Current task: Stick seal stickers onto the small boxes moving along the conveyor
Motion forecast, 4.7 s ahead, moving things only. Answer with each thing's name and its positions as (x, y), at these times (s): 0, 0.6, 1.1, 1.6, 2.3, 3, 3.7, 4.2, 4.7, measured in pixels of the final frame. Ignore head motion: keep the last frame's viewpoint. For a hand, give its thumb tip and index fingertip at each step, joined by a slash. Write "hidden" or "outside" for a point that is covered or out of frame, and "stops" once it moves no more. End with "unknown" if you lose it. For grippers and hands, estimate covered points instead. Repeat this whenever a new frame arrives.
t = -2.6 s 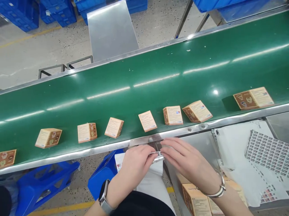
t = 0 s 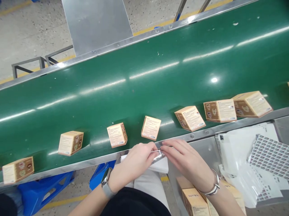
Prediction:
white sticker backing sheet, nearly used up: (159, 161) (152, 150) (161, 149) (167, 145) (159, 153) (134, 148) (149, 147) (170, 153) (154, 159)
left hand: (155, 152)/(155, 158) (153, 146)/(153, 151) (161, 143)/(161, 148) (171, 141)/(169, 146) (157, 145)/(154, 151) (162, 144)/(161, 149) (173, 142)/(171, 146) (168, 146)/(167, 149) (151, 151)/(150, 157)
right hand: (167, 150)/(161, 151) (169, 124)/(167, 126) (177, 122)/(176, 124) (191, 116)/(192, 120) (167, 144)/(160, 146) (172, 117)/(171, 119) (181, 113)/(186, 112) (170, 147)/(166, 141) (158, 149)/(153, 151)

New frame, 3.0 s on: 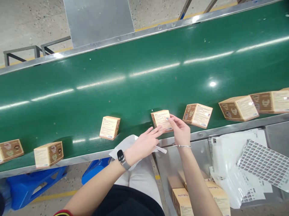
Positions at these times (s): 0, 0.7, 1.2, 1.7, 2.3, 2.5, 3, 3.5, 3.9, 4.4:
white sticker backing sheet, nearly used up: (129, 147) (144, 147) (164, 154) (148, 159) (147, 151) (138, 158) (145, 153) (151, 154) (157, 154) (137, 166)
left hand: (157, 144)/(156, 149) (168, 142)/(166, 146) (163, 147)/(161, 149) (146, 151)/(144, 157) (145, 146)/(143, 149) (150, 145)/(147, 147) (155, 141)/(152, 146) (162, 142)/(159, 145) (155, 154)/(151, 145) (137, 165)/(126, 172)
right hand: (169, 118)/(168, 120) (178, 114)/(183, 113) (165, 148)/(161, 142) (152, 149)/(147, 151) (167, 125)/(168, 126) (165, 117)/(165, 118) (170, 116)/(170, 118) (185, 110)/(186, 114) (157, 150)/(157, 151) (144, 157)/(143, 156)

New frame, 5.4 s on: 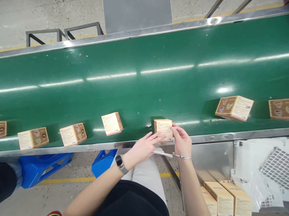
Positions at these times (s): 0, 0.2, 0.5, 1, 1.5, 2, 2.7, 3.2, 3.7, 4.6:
white sticker backing sheet, nearly used up: (159, 152) (162, 154) (166, 154) (172, 154) (161, 152) (148, 156) (158, 145) (165, 145) (172, 152) (151, 155)
left hand: (154, 151)/(152, 155) (155, 150)/(154, 153) (159, 150)/(160, 152) (166, 150)/(165, 154) (160, 155)/(158, 151) (152, 152)/(148, 154) (153, 141)/(152, 145) (161, 141)/(158, 145) (170, 150)/(169, 151) (153, 151)/(150, 157)
right hand: (172, 127)/(171, 129) (175, 128)/(173, 130) (178, 128)/(178, 130) (185, 125)/(192, 124) (164, 148)/(162, 152) (155, 147)/(151, 148) (164, 115)/(165, 118) (170, 116)/(174, 116) (173, 139)/(171, 132) (158, 147)/(155, 150)

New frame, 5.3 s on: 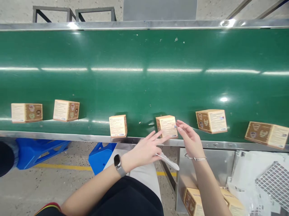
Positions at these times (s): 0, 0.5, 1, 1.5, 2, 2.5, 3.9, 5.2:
white sticker backing sheet, nearly used up: (166, 161) (170, 159) (183, 158) (160, 154) (162, 161) (160, 158) (145, 146) (153, 143)
left hand: (161, 156)/(158, 159) (166, 154)/(162, 156) (175, 155)/(174, 158) (161, 149)/(161, 156) (154, 155)/(155, 159) (156, 151)/(153, 155) (141, 139)/(142, 145) (150, 139)/(148, 145)
right hand: (178, 128)/(177, 129) (182, 125)/(182, 127) (199, 129)/(205, 124) (168, 149)/(162, 149) (167, 128)/(166, 130) (172, 126)/(171, 128) (148, 141)/(147, 143) (166, 112)/(170, 117)

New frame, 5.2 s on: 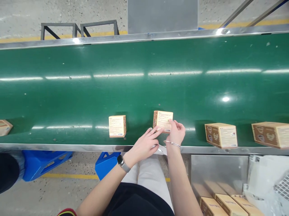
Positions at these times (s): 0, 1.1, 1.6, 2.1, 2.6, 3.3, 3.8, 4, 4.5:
white sticker backing sheet, nearly used up: (161, 150) (146, 150) (146, 151) (151, 150) (165, 155) (285, 176) (271, 170) stops
full holographic sticker sheet: (282, 185) (282, 185) (282, 185) (282, 185) (282, 185) (282, 185) (282, 185) outside outside
left hand: (158, 146)/(157, 152) (143, 146)/(141, 151) (142, 148)/(143, 154) (147, 149)/(148, 154) (151, 144)/(148, 148) (198, 165)/(182, 155) (188, 165)/(177, 159) (189, 170)/(178, 164) (245, 173)/(220, 169)
right hand: (172, 118)/(176, 122) (153, 127)/(153, 128) (153, 123)/(153, 124) (159, 123)/(161, 123) (159, 132)/(160, 125) (237, 156)/(241, 145) (237, 152)/(244, 151) (239, 150)/(245, 150) outside/(281, 182)

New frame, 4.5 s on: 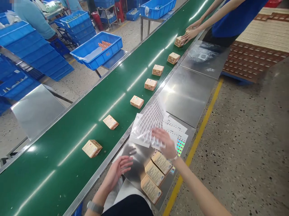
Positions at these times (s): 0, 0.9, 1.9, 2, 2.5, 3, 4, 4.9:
full holographic sticker sheet: (151, 123) (79, 182) outside outside outside outside (157, 200) outside
small tan and brown box: (162, 162) (162, 162) (162, 162) (162, 162) (162, 162) (162, 162) (162, 162) (163, 154)
left hand: (122, 154)/(130, 158) (93, 175)/(103, 169) (71, 178)/(77, 182) (72, 178)/(79, 182) (96, 189)/(105, 193) (142, 194)/(145, 202) (179, 174)/(178, 170) (149, 191)/(153, 199)
right hand: (157, 137)/(152, 134) (124, 160)/(106, 159) (67, 176)/(66, 179) (69, 175)/(67, 179) (100, 186)/(95, 188) (167, 178)/(168, 175) (169, 154)/(172, 153) (174, 149)/(155, 143)

